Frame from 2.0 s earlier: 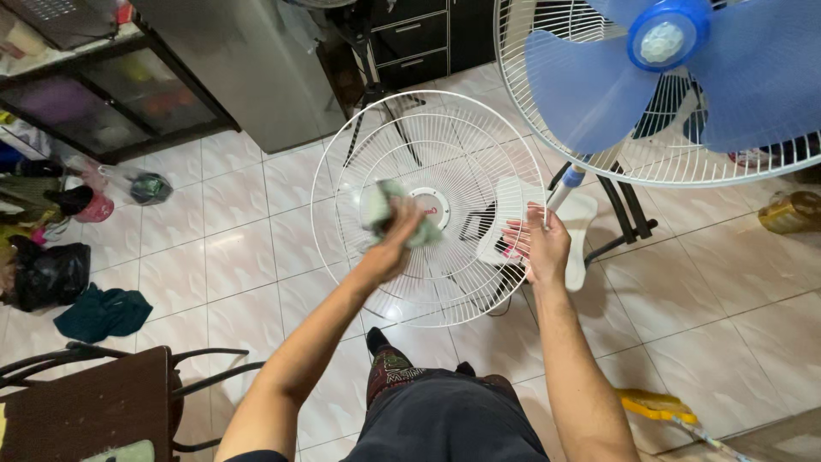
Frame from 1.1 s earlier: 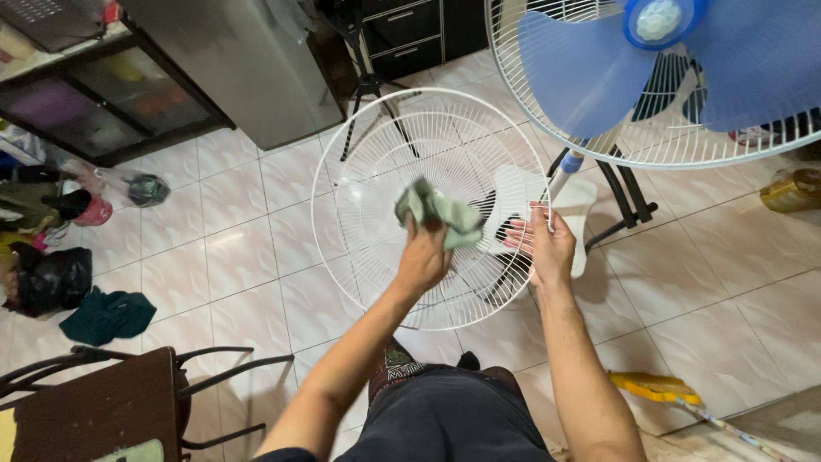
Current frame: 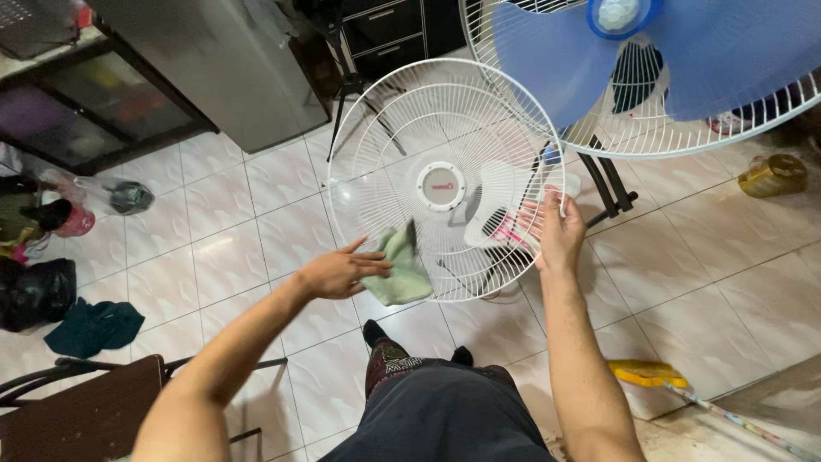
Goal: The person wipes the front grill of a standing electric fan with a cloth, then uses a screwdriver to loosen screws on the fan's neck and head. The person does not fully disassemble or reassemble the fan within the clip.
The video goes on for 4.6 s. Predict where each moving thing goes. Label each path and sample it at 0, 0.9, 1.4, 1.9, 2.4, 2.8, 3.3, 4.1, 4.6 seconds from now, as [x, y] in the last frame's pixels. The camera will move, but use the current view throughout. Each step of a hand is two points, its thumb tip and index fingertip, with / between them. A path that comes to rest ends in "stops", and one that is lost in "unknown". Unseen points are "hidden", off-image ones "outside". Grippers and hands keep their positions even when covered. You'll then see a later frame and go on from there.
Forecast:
white wire front fan grill: [443, 182] [439, 206] [414, 194] [415, 203] [389, 205] [398, 216] [374, 232] [382, 238] [440, 215]
light green cloth: [399, 267] [365, 268] [395, 190] [414, 275] [440, 238] [422, 254] [431, 221] [446, 144] [352, 193]
left hand: [363, 282]/[389, 269] [352, 291]/[362, 277] [394, 208]/[403, 188] [391, 241]/[386, 258] [458, 270]/[464, 239] [387, 205]/[406, 218] [466, 238]/[473, 225] [438, 166]/[442, 146] [342, 204]/[337, 198]
right hand: [551, 194]/[544, 189] [543, 195]/[535, 191] [522, 190]/[514, 189] [516, 190]/[509, 191] [494, 195]/[488, 193] [493, 206]/[489, 209] [479, 207]/[469, 213] [482, 220]/[478, 213] [536, 230]/[534, 221]

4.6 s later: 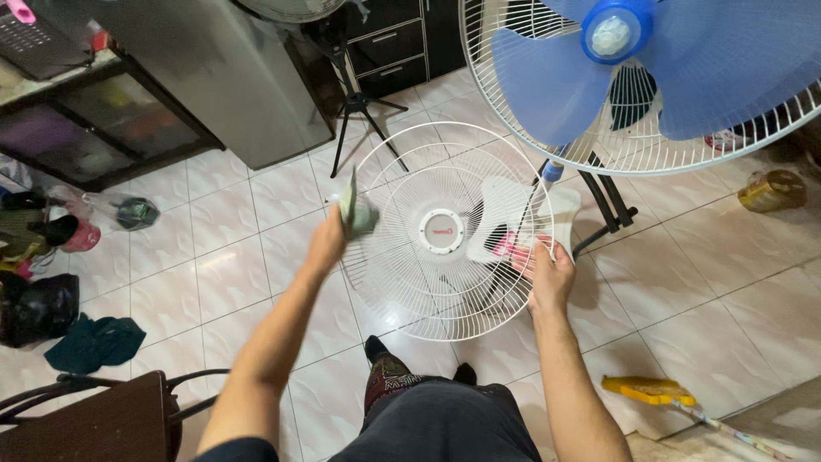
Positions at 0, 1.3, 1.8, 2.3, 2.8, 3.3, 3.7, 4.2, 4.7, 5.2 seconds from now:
white wire front fan grill: [443, 231] [428, 223] [420, 249] [404, 238] [425, 276] stops
light green cloth: [357, 209] [430, 281] [387, 231] [347, 195] [342, 180] [424, 263] [361, 197] [367, 184] [446, 304] [331, 228]
left hand: [347, 220]/[342, 214] [445, 323]/[446, 308] [413, 242]/[396, 238] [351, 123]/[347, 147] [360, 160]/[359, 166] [416, 283]/[414, 260] [374, 212]/[383, 192] [386, 208]/[373, 180] [442, 335]/[466, 304] [335, 198]/[340, 211]
right hand: [538, 245]/[536, 237] [516, 240]/[513, 243] [506, 236]/[501, 255] [514, 184]/[511, 212] [483, 185]/[494, 206] [486, 184]/[496, 204] [478, 183]/[485, 202] [488, 180]/[498, 202] [488, 181]/[496, 201] [483, 182]/[491, 205]

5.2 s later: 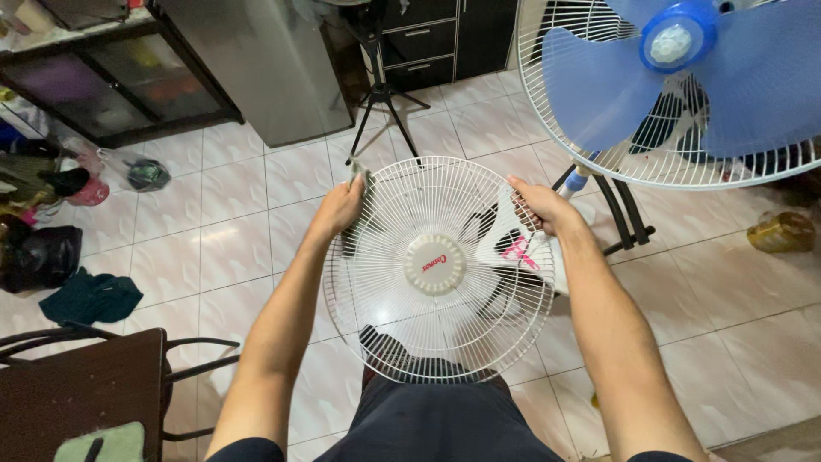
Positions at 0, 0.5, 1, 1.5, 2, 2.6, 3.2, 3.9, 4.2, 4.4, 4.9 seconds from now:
white wire front fan grill: [436, 267] [458, 269] [468, 262] [474, 260] [475, 261] [458, 269] [464, 272] [464, 272] [462, 274] [462, 275] [441, 268]
light green cloth: [353, 205] [399, 186] [399, 200] [478, 337] [427, 314] [549, 379] [422, 190] [455, 195] [471, 236] [464, 238] [464, 238]
left hand: [362, 175]/[363, 190] [399, 164]/[394, 179] [407, 238]/[406, 233] [440, 341]/[453, 329] [415, 360]/[440, 334] [498, 392]/[515, 389] [446, 223]/[451, 202] [464, 236]/[479, 206] [471, 265]/[482, 239] [419, 182]/[418, 163] [385, 150]/[382, 172]
right hand: [509, 179]/[514, 202] [482, 150]/[480, 151] [499, 152]/[498, 154] [505, 153]/[505, 154] [506, 157]/[503, 159] [484, 162]/[482, 165] [497, 161]/[492, 171] [493, 163]/[488, 174] [499, 163]/[490, 172] [498, 164]/[488, 174] [491, 148]/[487, 165]

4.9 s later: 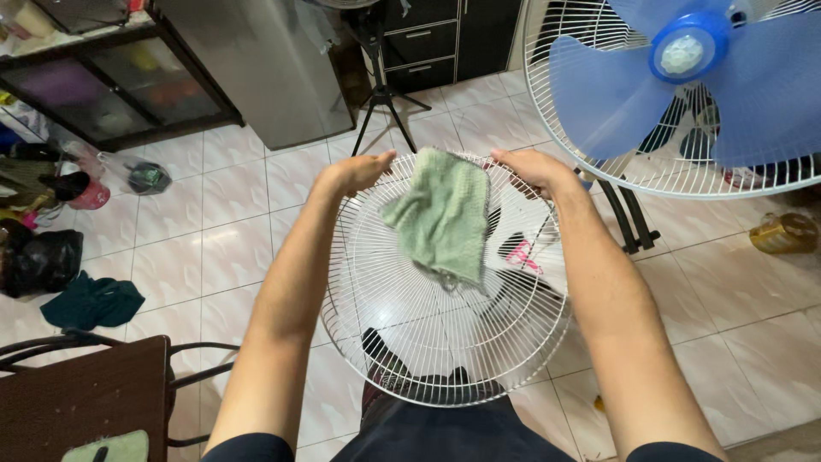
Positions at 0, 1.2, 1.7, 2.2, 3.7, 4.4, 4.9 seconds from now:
white wire front fan grill: [446, 276] [465, 287] [454, 273] [445, 280] [439, 274] [425, 235] [430, 266]
light green cloth: [443, 216] [473, 188] [522, 279] [500, 222] [534, 285] [515, 266] [501, 185]
left hand: [389, 158]/[386, 179] [412, 174]/[409, 192] [391, 167]/[392, 186] [387, 177]/[385, 195] [378, 181]/[380, 196] [322, 269]/[345, 278] [363, 162]/[370, 181]
right hand: [496, 156]/[492, 172] [481, 190]/[483, 177] [493, 291]/[521, 272] [518, 218]/[513, 209] [532, 313]/[531, 280] [550, 240]/[532, 243] [502, 158]/[493, 177]

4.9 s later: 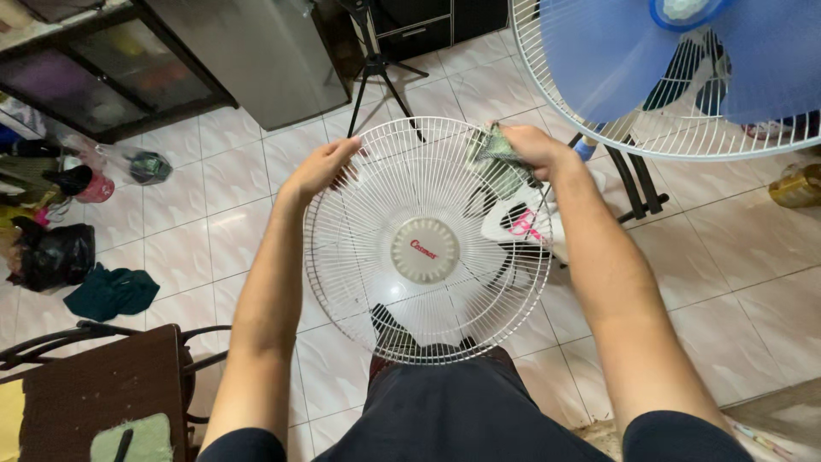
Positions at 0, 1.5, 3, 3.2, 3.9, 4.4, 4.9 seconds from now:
white wire front fan grill: [426, 246] [395, 166] [442, 212] [452, 212] [439, 234] [478, 264] [386, 278]
light green cloth: [498, 157] [390, 285] [559, 264] [566, 243] [562, 218] stops
left hand: [348, 142]/[358, 162] [285, 183]/[307, 203] [344, 229]/[360, 241] [354, 220]/[367, 236] [328, 214]/[348, 222] [338, 212]/[352, 206] [353, 172]/[401, 156]
right hand: [496, 129]/[488, 149] [415, 279]/[393, 280] [577, 244]/[583, 240] [582, 223]/[589, 219] [578, 233]/[559, 228] [635, 302]/[612, 317] [449, 440]/[489, 416]

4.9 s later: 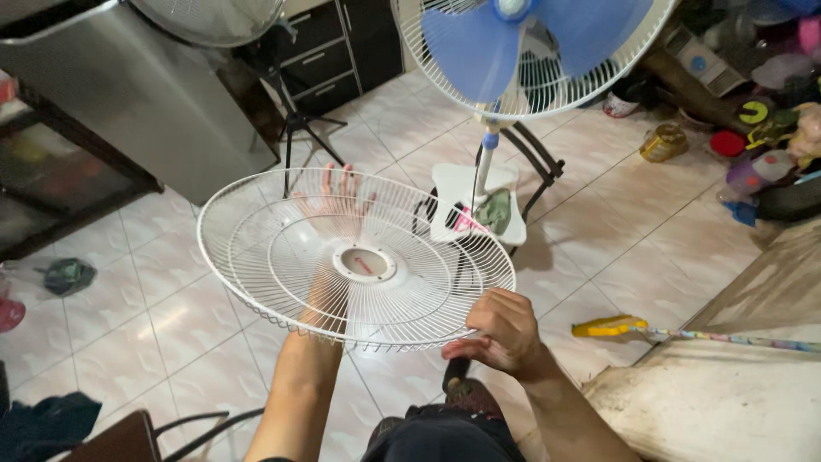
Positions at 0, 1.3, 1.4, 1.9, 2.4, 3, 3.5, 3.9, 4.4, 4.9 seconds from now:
white wire front fan grill: [362, 261] [514, 3] [513, 3] [518, 6] outside outside outside outside [528, 3] outside
left hand: [307, 190]/[346, 170] [386, 9]/outside [387, 9]/outside [392, 11]/outside [393, 7]/outside [381, 7]/[403, 4] [381, 12]/[398, 10] outside outside outside
right hand: [453, 351]/[478, 321] [633, 47]/[665, 30] [630, 48]/[663, 32] [635, 49]/[669, 31] [632, 46]/[671, 25] [634, 37]/[673, 22] [637, 35]/[661, 18] [640, 36]/[658, 18] [646, 40]/[660, 25] [643, 40]/[653, 32]

